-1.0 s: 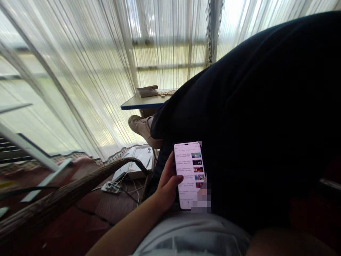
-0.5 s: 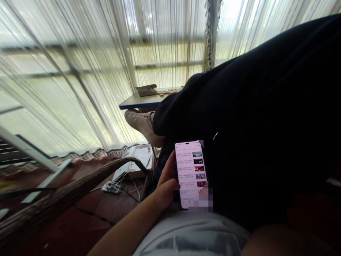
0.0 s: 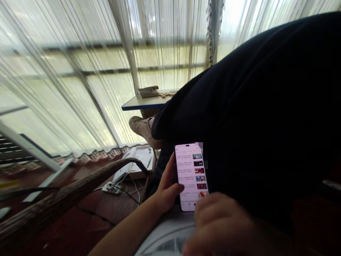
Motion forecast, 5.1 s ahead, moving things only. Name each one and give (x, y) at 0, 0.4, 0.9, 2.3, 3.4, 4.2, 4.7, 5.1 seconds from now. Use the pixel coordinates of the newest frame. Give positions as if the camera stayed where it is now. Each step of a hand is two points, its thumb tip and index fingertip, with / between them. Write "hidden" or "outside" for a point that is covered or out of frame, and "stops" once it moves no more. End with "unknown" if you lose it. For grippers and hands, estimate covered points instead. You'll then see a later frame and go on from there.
left hand: (185, 187)/(177, 152) (184, 180)/(176, 153) (178, 180)/(178, 153) (178, 179)/(177, 154) (179, 179)/(177, 155) (179, 178)/(176, 153) (183, 180)/(177, 153) (184, 185)/(175, 152)
right hand: outside (195, 176)/(204, 145) (201, 187)/(199, 146) (199, 187)/(201, 149) (192, 197)/(201, 152) (198, 183)/(199, 148) (199, 176)/(206, 145) (199, 181)/(200, 149)

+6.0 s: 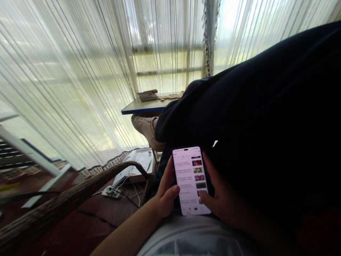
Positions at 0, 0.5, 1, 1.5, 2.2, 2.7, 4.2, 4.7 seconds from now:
left hand: (176, 185)/(174, 156) (174, 185)/(173, 158) (178, 182)/(175, 157) (178, 183)/(174, 157) (178, 177)/(176, 156) (173, 167)/(175, 156) stops
right hand: (201, 190)/(202, 150) (198, 187)/(201, 152) (199, 190)/(202, 151) (201, 188)/(200, 151) (200, 186)/(203, 153) (202, 189)/(203, 154) (201, 193)/(204, 151) (198, 196)/(201, 155)

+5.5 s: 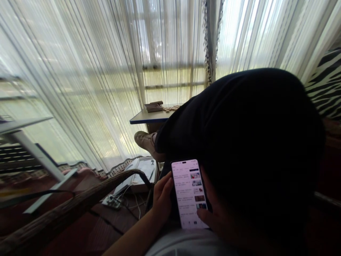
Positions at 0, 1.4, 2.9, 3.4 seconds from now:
left hand: (174, 177)/(178, 172) (173, 177)/(175, 170) (171, 180)/(175, 171) (176, 186)/(179, 172)
right hand: (199, 211)/(198, 167) (197, 202)/(201, 166) (194, 199)/(197, 165) (198, 191)/(202, 164)

